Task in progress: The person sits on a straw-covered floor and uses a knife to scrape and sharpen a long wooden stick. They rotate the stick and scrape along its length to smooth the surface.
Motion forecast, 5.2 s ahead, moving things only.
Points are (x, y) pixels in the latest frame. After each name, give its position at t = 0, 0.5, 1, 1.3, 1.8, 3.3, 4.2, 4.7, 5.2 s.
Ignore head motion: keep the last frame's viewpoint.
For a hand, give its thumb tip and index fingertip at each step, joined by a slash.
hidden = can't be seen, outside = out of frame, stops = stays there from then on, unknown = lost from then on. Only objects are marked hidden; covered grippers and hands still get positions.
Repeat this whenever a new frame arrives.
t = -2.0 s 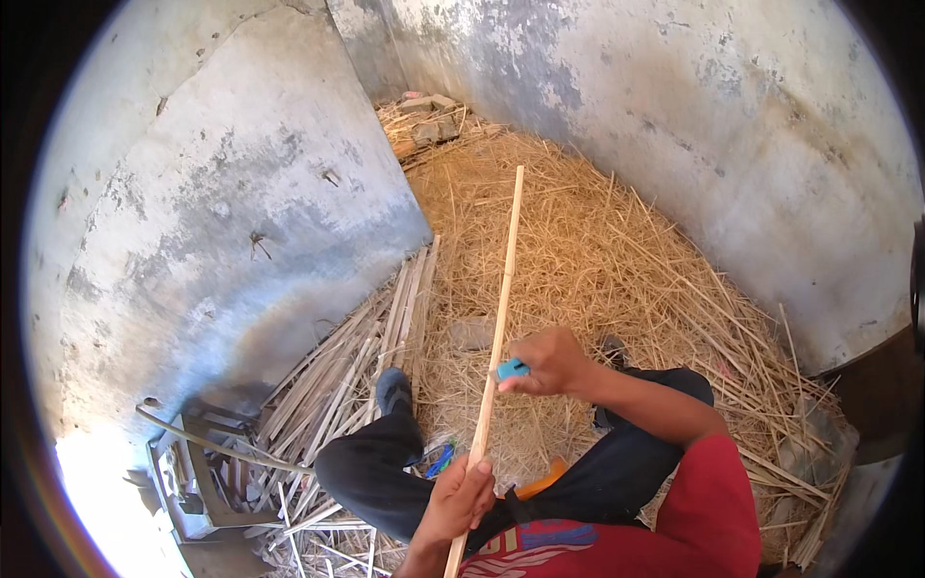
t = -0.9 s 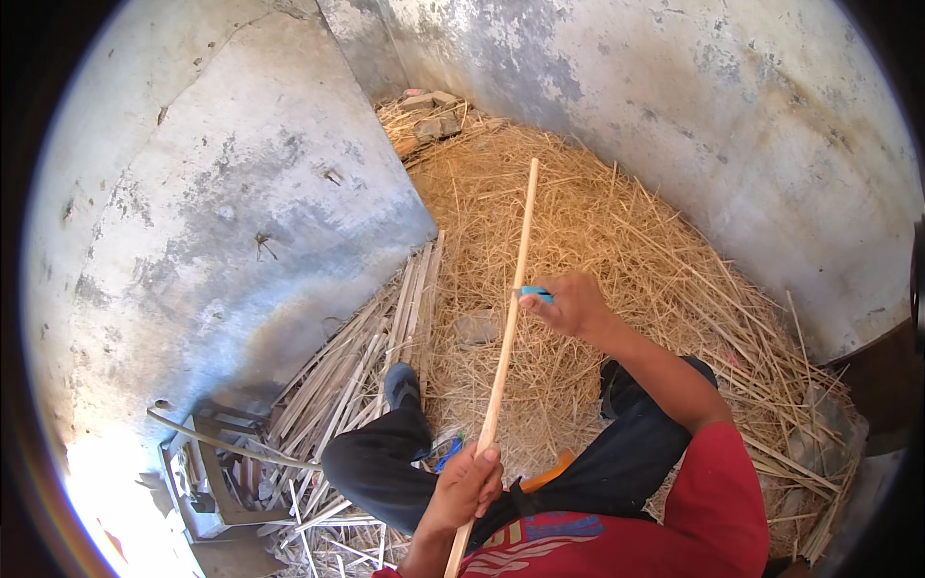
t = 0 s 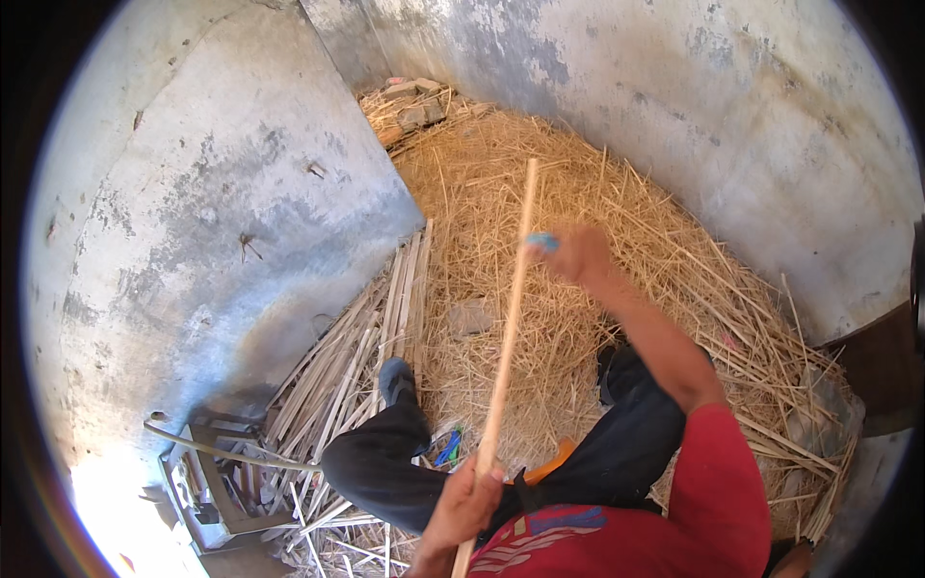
long pale wooden stick: (503, 376) (498, 384) (540, 399) (480, 392) (485, 383) (494, 368) (534, 386) (489, 383) (492, 381)
blue utility knife: (543, 241) (535, 278) (604, 192) (542, 287) (511, 364) (516, 384) (583, 206) (512, 384) (515, 379)
left hand: (499, 469)/(501, 477) (495, 475)/(495, 480) (525, 504)/(522, 504) (476, 468)/(485, 481) (486, 456)/(488, 463) (492, 469)/(493, 475) (507, 493)/(519, 501) (488, 464)/(494, 470) (489, 470)/(493, 479)
right hand: (520, 275)/(551, 267) (513, 297)/(554, 290) (587, 187)/(610, 217) (529, 300)/(559, 295) (496, 382)/(534, 350) (501, 407)/(533, 367) (569, 209)/(587, 223) (507, 391)/(528, 358) (503, 396)/(538, 361)

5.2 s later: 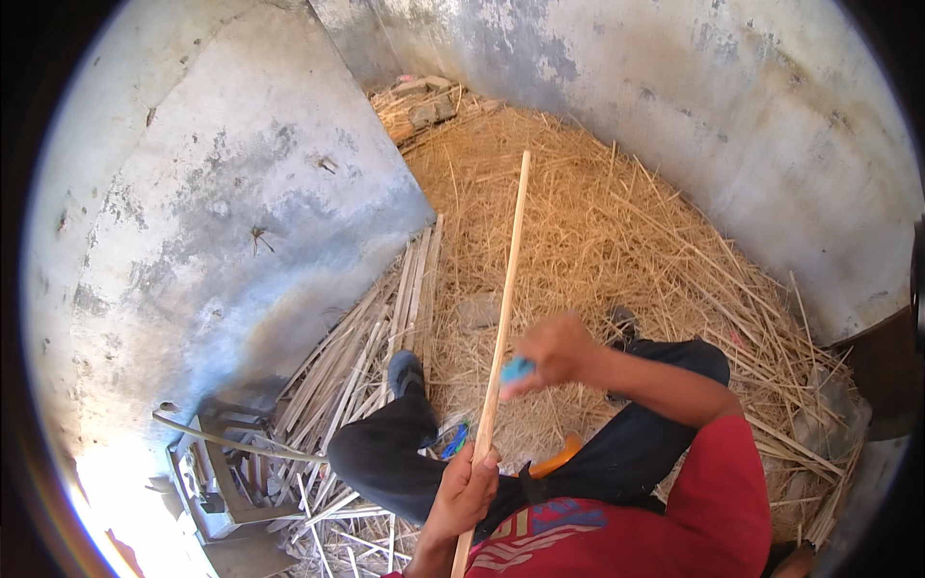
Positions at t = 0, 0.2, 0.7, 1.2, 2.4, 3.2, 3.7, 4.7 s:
long pale wooden stick: (496, 371) (498, 373) (498, 382) (515, 396) (503, 367) (491, 367) (509, 356) (527, 373)
blue utility knife: (519, 370) (529, 323) (527, 334) (621, 207) (532, 320) (658, 181) (554, 266) (578, 232)
left hand: (491, 459)/(495, 469) (492, 456)/(495, 467) (489, 474)/(493, 482) (503, 486)/(505, 493) (501, 455)/(500, 465) (484, 475)/(488, 478) (495, 451)/(504, 434) (510, 476)/(503, 438)
right hand: (506, 387)/(541, 352) (511, 350)/(545, 317) (512, 344)/(534, 321) (597, 201)/(613, 230) (519, 322)/(549, 311) (640, 169)/(644, 194) (524, 297)/(557, 286) (557, 242)/(578, 249)

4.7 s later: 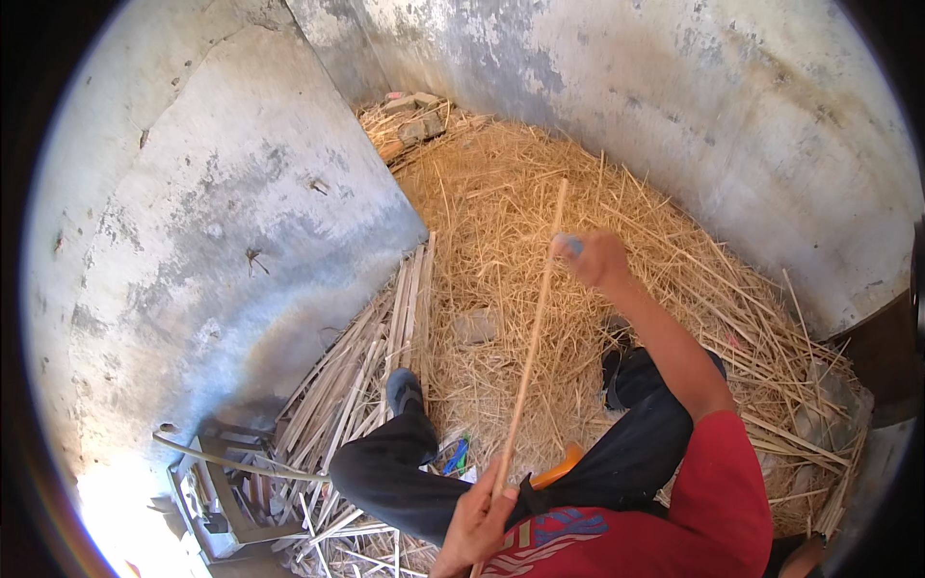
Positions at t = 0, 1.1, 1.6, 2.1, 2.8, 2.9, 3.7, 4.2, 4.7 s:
long pale wooden stick: (525, 386) (495, 379) (515, 384) (488, 391) (500, 373) (486, 375) (499, 384) (497, 392) (540, 409)
blue utility knife: (571, 244) (520, 350) (560, 259) (572, 276) (534, 325) (549, 305) (530, 327) (525, 339) (648, 189)
left hand: (512, 488)/(504, 451) (497, 467)/(479, 430) (505, 486)/(491, 445) (484, 491)/(473, 455) (497, 482)/(484, 442) (487, 473)/(473, 434) (495, 479)/(481, 445) (496, 488)/(482, 452) (511, 519)/(499, 487)
right hand: (550, 255)/(572, 260) (504, 354)/(541, 339) (541, 268)/(573, 277) (554, 280)/(569, 288) (514, 340)/(548, 334) (515, 341)/(547, 333) (511, 347)/(548, 334) (512, 347)/(549, 330) (626, 181)/(642, 214)

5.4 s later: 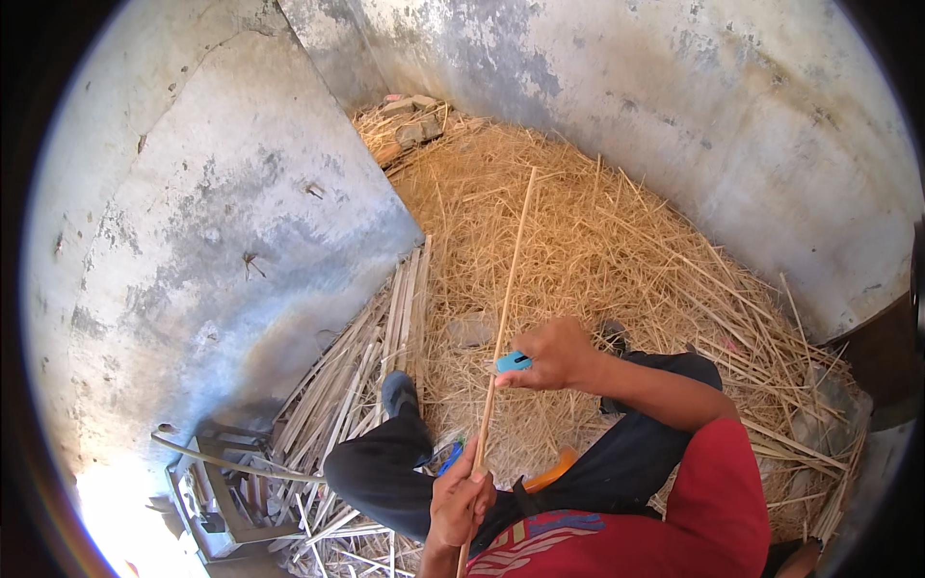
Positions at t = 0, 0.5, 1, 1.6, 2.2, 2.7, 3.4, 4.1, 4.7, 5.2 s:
long pale wooden stick: (491, 380) (483, 389) (497, 394) (466, 385) (466, 369) (486, 373) (491, 382) (520, 382) (488, 388) (491, 379)
blue utility knife: (515, 361) (510, 345) (538, 281) (546, 284) (525, 332) (514, 341) (518, 333) (572, 235) (555, 281) (514, 362)
left hand: (483, 472)/(483, 436) (475, 486)/(473, 451) (483, 499)/(481, 462) (473, 490)/(464, 448) (453, 466)/(468, 420) (476, 473)/(488, 429) (487, 492)/(490, 448) (498, 524)/(505, 475) (486, 495)/(489, 450) (490, 495)/(480, 441)
right hand: (502, 374)/(538, 345) (498, 347)/(527, 327) (519, 295)/(548, 290) (524, 299)/(544, 296) (503, 350)/(540, 336) (497, 377)/(537, 345) (498, 367)/(537, 335) (552, 250)/(583, 242) (543, 291)/(562, 291) (499, 378)/(537, 347)

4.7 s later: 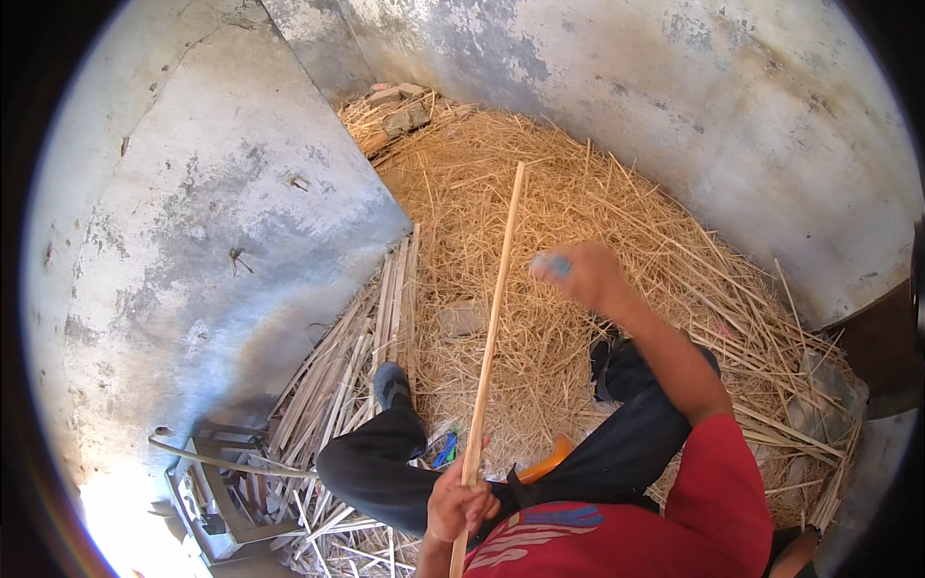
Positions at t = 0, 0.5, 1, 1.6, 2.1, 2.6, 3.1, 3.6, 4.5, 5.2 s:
long pale wooden stick: (484, 376) (487, 367) (509, 380) (475, 380) (490, 377) (486, 379) (503, 387) (505, 394) (474, 369) (480, 385)
blue utility knife: (554, 266) (510, 349) (564, 217) (605, 219) (531, 292) (524, 287) (554, 231) (633, 185) (496, 381) (505, 336)
left hand: (482, 487)/(485, 440) (486, 488)/(476, 431) (499, 501)/(490, 447) (470, 502)/(477, 456) (476, 482)/(490, 451) (484, 487)/(488, 452) (491, 502)/(499, 469) (485, 501)/(503, 473) (453, 455)/(486, 464) (462, 466)/(485, 477)
right hand: (541, 276)/(561, 276) (495, 366)/(534, 334) (542, 224)/(577, 232) (592, 212)/(599, 225) (503, 334)/(538, 316) (504, 312)/(540, 296) (538, 233)/(567, 237) (618, 174)/(629, 210) (482, 396)/(517, 355) (492, 346)/(504, 315)

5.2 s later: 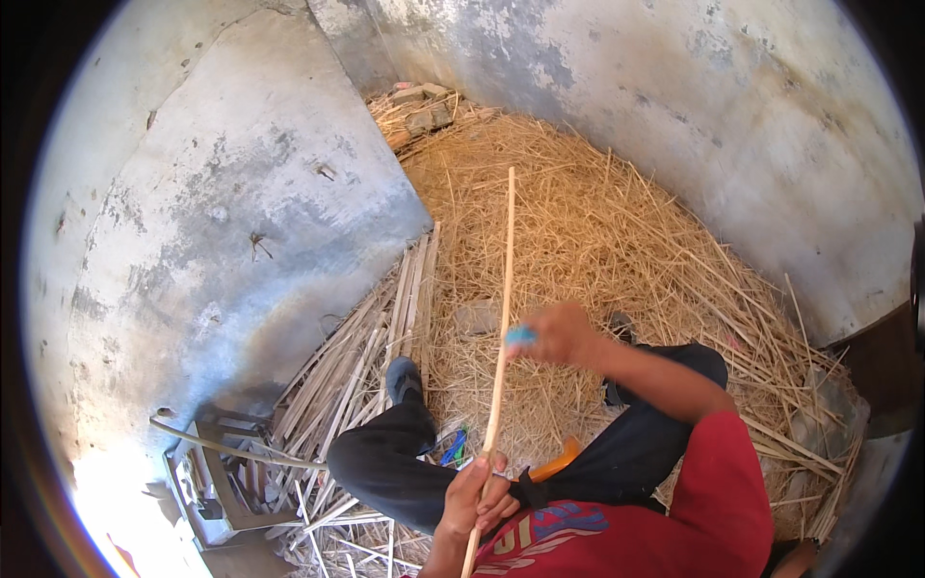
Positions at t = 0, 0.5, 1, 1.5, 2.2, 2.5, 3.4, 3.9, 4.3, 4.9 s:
long pale wooden stick: (499, 380) (523, 406) (496, 376) (506, 379) (516, 375) (507, 371) (489, 368) (485, 368) (490, 371) (491, 380)
blue utility knife: (522, 335) (609, 209) (533, 285) (540, 282) (558, 249) (536, 302) (514, 362) (512, 333) (514, 340) (518, 322)
left hand: (478, 460)/(501, 472) (493, 490)/(513, 502) (481, 449)/(502, 460) (488, 454)/(506, 462) (496, 471)/(510, 481) (491, 475)/(505, 485) (485, 456)/(496, 463) (484, 455)/(492, 461) (485, 465)/(492, 473) (482, 483)/(492, 489)
right hand: (511, 344)/(521, 315) (588, 202)/(599, 222) (513, 313)/(536, 303) (518, 310)/(543, 305) (535, 274)/(558, 269) (520, 318)/(548, 302) (502, 375)/(533, 346) (496, 358)/(530, 327) (503, 343)/(537, 322) (508, 324)/(540, 309)

